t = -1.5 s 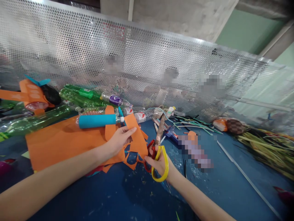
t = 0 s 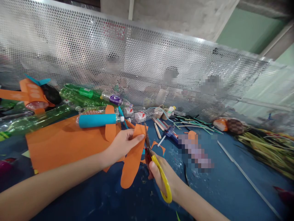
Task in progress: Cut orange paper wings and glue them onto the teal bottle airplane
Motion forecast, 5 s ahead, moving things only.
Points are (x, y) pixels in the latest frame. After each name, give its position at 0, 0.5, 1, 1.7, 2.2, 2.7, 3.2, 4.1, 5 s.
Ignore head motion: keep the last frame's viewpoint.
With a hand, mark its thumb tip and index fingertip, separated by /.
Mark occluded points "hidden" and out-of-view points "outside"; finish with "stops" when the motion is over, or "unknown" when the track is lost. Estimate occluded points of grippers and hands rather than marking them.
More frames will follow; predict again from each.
orange paper wing strip: (133, 155) (134, 157) (135, 159) (135, 159) (135, 159) (135, 158) (130, 145) (131, 129) (122, 134)
scissors with yellow and red handles: (153, 162) (154, 163) (153, 162) (153, 163) (153, 163) (153, 162) (157, 155) (158, 155) (155, 161)
left hand: (145, 136)/(144, 140) (145, 136)/(144, 142) (145, 136)/(145, 143) (146, 136)/(145, 142) (146, 136)/(146, 142) (145, 136)/(145, 142) (141, 131)/(136, 139) (147, 141)/(145, 146) (138, 132)/(137, 147)
right hand: (149, 160)/(149, 170) (150, 160)/(150, 172) (151, 160)/(152, 177) (151, 159)/(151, 176) (150, 158)/(150, 174) (150, 157)/(151, 173) (151, 149)/(156, 163) (155, 150)/(156, 164) (154, 162)/(146, 165)

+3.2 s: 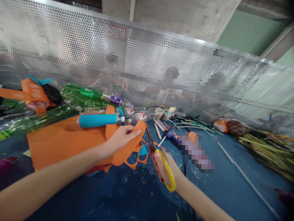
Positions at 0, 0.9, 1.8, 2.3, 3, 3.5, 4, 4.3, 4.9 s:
orange paper wing strip: (130, 145) (131, 130) (123, 134) (123, 140) (123, 138) (121, 130) (123, 124) (123, 121) (125, 119)
scissors with yellow and red handles: (157, 156) (158, 156) (155, 162) (156, 161) (156, 161) (156, 160) stops
left hand: (141, 132)/(137, 139) (148, 141)/(146, 147) (139, 132)/(138, 147) (139, 137)/(137, 150) (139, 137)/(138, 147) (139, 133)/(136, 140) (139, 131)/(135, 138) (138, 129)/(135, 139) (136, 128)/(136, 133)
right hand: (152, 150)/(156, 164) (156, 150)/(156, 165) (154, 162)/(147, 166) unknown

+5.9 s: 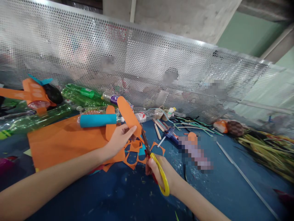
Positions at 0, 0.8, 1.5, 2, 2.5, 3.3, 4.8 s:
orange paper wing strip: (129, 116) (132, 119) (134, 126) (138, 133) (148, 146) (139, 115) (144, 120)
scissors with yellow and red handles: (153, 159) (152, 159) (160, 148) (163, 147) (181, 140) (154, 157) hidden
left hand: (137, 127)/(138, 132) (139, 131)/(139, 136) (143, 135)/(146, 139) (142, 135)/(144, 135) (142, 147)/(146, 140) (141, 121)/(142, 119) (144, 126)/(144, 124)
right hand: (148, 157)/(148, 172) (150, 157)/(149, 169) (146, 150)/(155, 153) (150, 148)/(158, 149) (166, 136)/(172, 139) (157, 149)/(147, 166) unknown

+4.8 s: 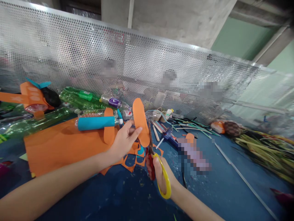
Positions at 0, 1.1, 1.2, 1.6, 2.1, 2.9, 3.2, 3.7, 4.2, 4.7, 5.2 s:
orange paper wing strip: (141, 122) (140, 122) (139, 123) (138, 122) (140, 125) (144, 130) (144, 130) (143, 130) (143, 130) (142, 131) (142, 132)
left hand: (142, 128)/(142, 126) (142, 127)/(142, 125) (142, 126)/(142, 125) (138, 122)/(142, 121) (140, 125)/(142, 128) (144, 129)/(142, 137) (143, 130)/(142, 137) (143, 129)/(143, 137) (143, 130)/(144, 135) (142, 125)/(144, 132) (141, 126)/(142, 131)

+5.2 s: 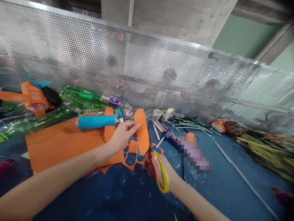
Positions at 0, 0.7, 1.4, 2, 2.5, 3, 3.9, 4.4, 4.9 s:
orange paper wing strip: (142, 131) (146, 138) (147, 140) (147, 141) (147, 141) (146, 140) (147, 143) (146, 140) (146, 144)
left hand: (142, 125)/(142, 130) (145, 128)/(144, 134) (146, 131)/(145, 138) (146, 131)/(146, 138) (146, 131)/(146, 137) (145, 131)/(146, 137) (145, 135)/(144, 141) (145, 131)/(145, 137) (146, 134)/(142, 141)
right hand: (151, 155)/(147, 167) (152, 152)/(152, 163) (153, 151)/(154, 165) (153, 151)/(154, 170) (152, 150)/(155, 168) (152, 149)/(155, 161) (153, 148)/(154, 166) (153, 146)/(154, 165) (153, 148)/(153, 163)

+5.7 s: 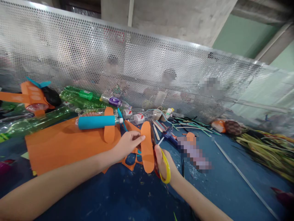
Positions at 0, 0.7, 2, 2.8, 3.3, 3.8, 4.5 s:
orange paper wing strip: (147, 147) (135, 150) (138, 147) stops
scissors with yellow and red handles: (158, 152) (145, 166) (144, 169) stops
left hand: (147, 137)/(143, 144) (134, 139)/(135, 146) (137, 155)/(140, 160) (138, 157)/(138, 160) (137, 156)/(138, 157) (137, 154)/(135, 145) (138, 156)/(138, 153)
right hand: (154, 144)/(152, 159) (147, 159)/(148, 160) (142, 154)/(142, 152) (139, 158)/(139, 157) (142, 155)/(143, 149) (142, 155)/(145, 148) (141, 156)/(140, 155)

